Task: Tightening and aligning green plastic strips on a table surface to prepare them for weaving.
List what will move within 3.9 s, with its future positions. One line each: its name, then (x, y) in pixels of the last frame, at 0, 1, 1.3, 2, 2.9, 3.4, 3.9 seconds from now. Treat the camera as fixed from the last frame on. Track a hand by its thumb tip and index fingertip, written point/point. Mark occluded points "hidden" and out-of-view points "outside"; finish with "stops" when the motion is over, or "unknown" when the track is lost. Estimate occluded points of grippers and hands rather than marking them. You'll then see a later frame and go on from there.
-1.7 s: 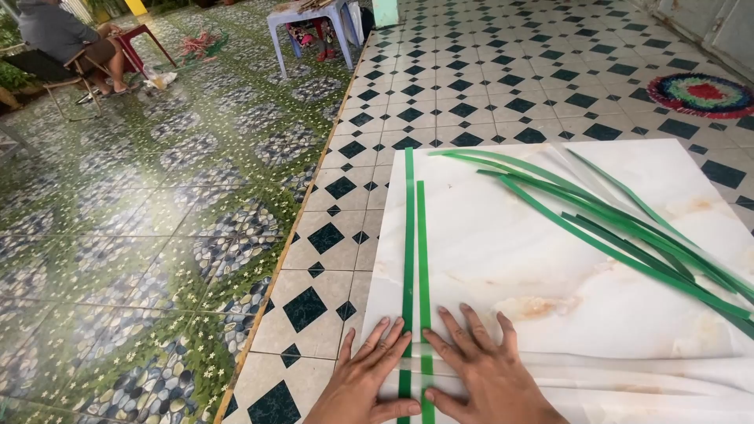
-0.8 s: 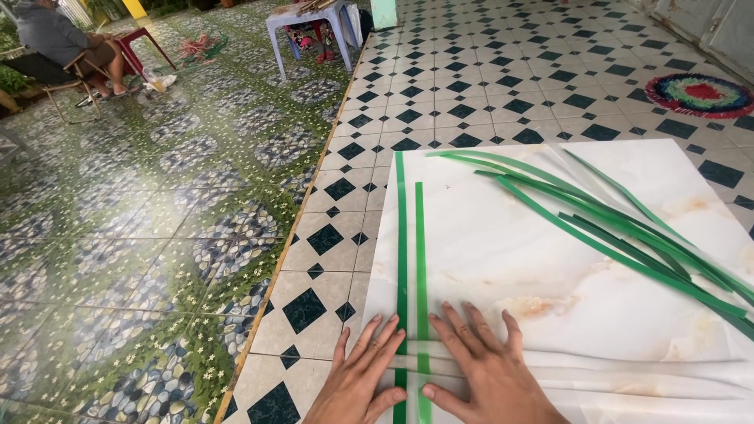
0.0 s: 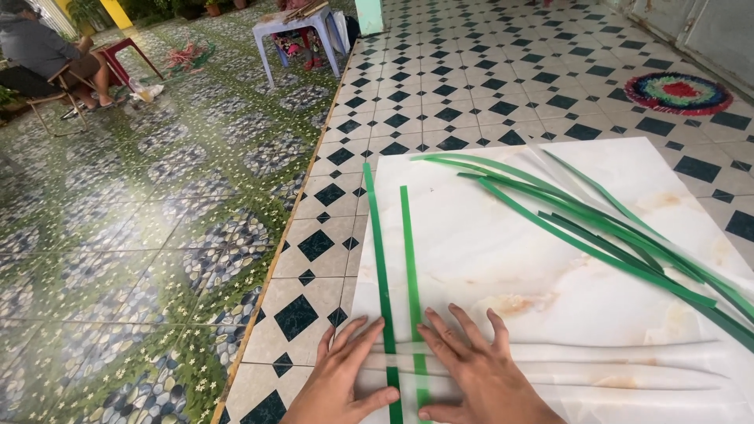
long green plastic strip: (384, 292) (398, 282) (398, 281) (393, 281) (390, 278) stops
light green plastic strip: (413, 303) (415, 296) (415, 294) (415, 290) stops
translucent white plastic strips: (548, 370) (543, 362) (542, 358) (539, 353) (547, 356) (526, 357) (526, 357)
left hand: (398, 391)/(383, 322) (400, 370)/(399, 321) (398, 368)/(397, 324) (385, 361)/(392, 318) (382, 362)/(387, 319) (354, 369)/(358, 316) (307, 310)/(303, 295)
right hand: (419, 418)/(420, 330) (412, 379)/(420, 318) (411, 376)/(422, 315) (408, 373)/(421, 314) (417, 382)/(433, 322) (472, 412)/(491, 339) outside

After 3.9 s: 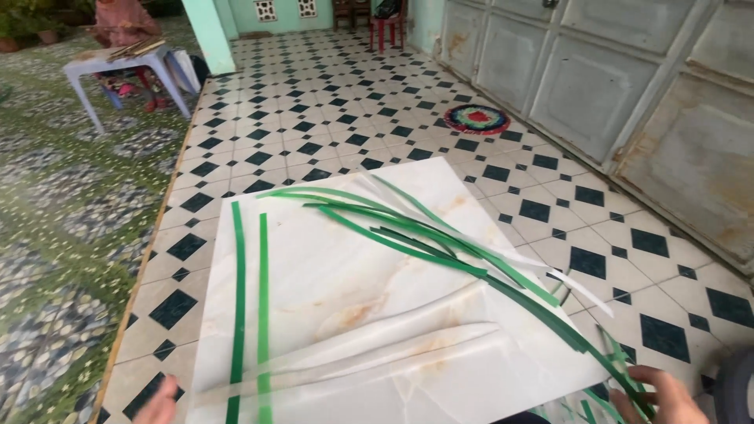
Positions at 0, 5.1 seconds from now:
left hand: (158, 386)/(147, 370) (285, 321)/(296, 317)

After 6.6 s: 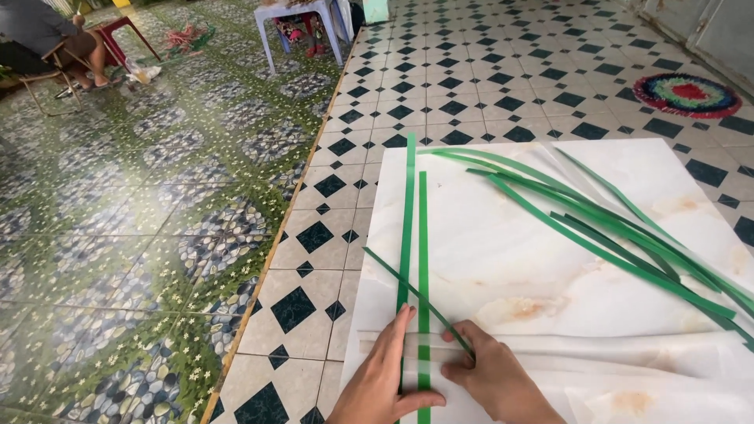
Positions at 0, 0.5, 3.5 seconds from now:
left hand: (445, 393)/(407, 305) (447, 399)/(425, 322) (433, 365)/(433, 344)

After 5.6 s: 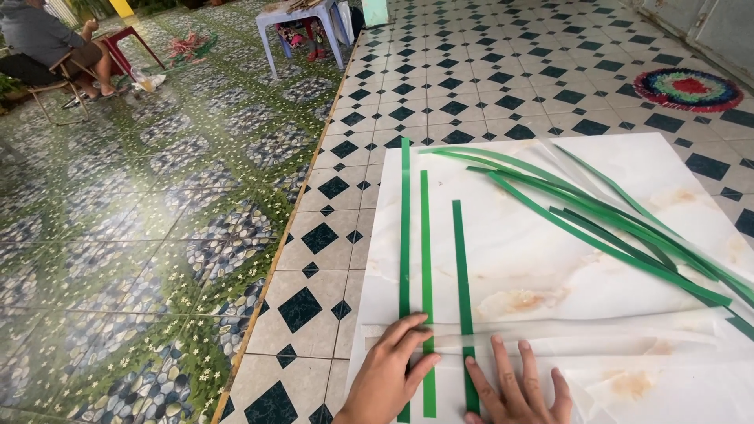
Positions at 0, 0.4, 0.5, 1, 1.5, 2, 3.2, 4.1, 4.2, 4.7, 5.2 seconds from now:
dark green plastic strip: (465, 312) (467, 310) (463, 307) (446, 300) (447, 298) (444, 297) (446, 293) (444, 296) stops
left hand: (437, 353)/(432, 336) (438, 352)/(434, 334) (438, 353)/(433, 335) (438, 352)/(424, 318) (441, 352)/(397, 292) (426, 342)/(406, 294) (448, 352)/(424, 308) (441, 349)/(428, 314) (436, 346)/(429, 314) (429, 348)/(432, 322) (434, 344)/(432, 323)
right hand: (467, 398)/(469, 351) outside/(478, 405) (489, 418)/(475, 396) (463, 391)/(454, 362) (452, 398)/(460, 369) (452, 392)/(454, 361) (445, 381)/(459, 324) (432, 405)/(447, 338) (436, 404)/(445, 338) (446, 392)/(448, 330) (446, 385)/(446, 329)

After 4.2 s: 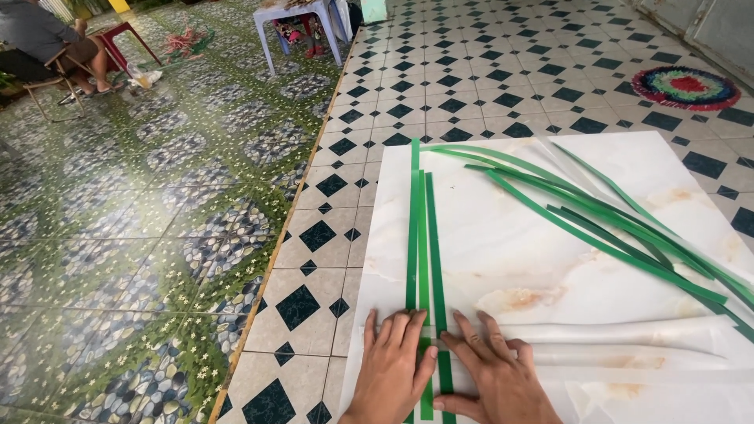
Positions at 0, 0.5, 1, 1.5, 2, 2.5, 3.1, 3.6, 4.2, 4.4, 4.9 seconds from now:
left hand: (434, 346)/(427, 314) (427, 348)/(430, 322) (432, 344)/(430, 323) (433, 335)/(428, 312) (428, 334)/(429, 314) (431, 334)/(428, 311) (433, 336)/(429, 310) (435, 337)/(431, 309) (438, 339)/(439, 313) (450, 350)/(440, 313) (449, 350)/(440, 314)
right hand: (434, 404)/(443, 338) (444, 392)/(446, 330) (444, 385)/(444, 329) (442, 386)/(443, 328) (439, 386)/(441, 328) (435, 386)/(437, 329) (433, 385)/(436, 329) (433, 384)/(436, 327) stops

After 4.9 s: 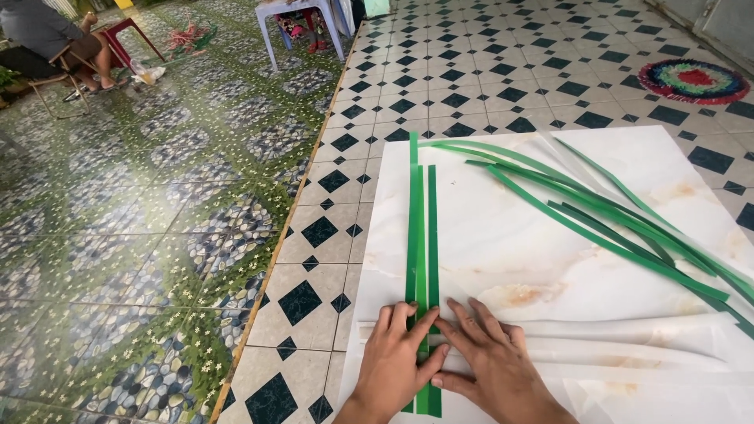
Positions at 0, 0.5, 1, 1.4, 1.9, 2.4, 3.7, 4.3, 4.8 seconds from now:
translucent white plastic strips: (542, 350) (544, 350) (567, 348) (575, 363) (544, 361) (544, 359) (554, 358) (551, 357) (545, 347)
left hand: (447, 346)/(438, 309) (448, 345)/(438, 309) (449, 347)/(438, 309) (450, 349)/(441, 312) (447, 351)/(441, 313) (456, 363)/(426, 303) (365, 331)/(373, 307) stops
right hand: (431, 380)/(438, 318) (435, 377)/(439, 320) (461, 363)/(474, 305) (468, 370)/(487, 315) (430, 402)/(446, 330) (430, 406)/(442, 337) (434, 389)/(454, 312) (624, 284)/(626, 268) (686, 273)/(688, 265)

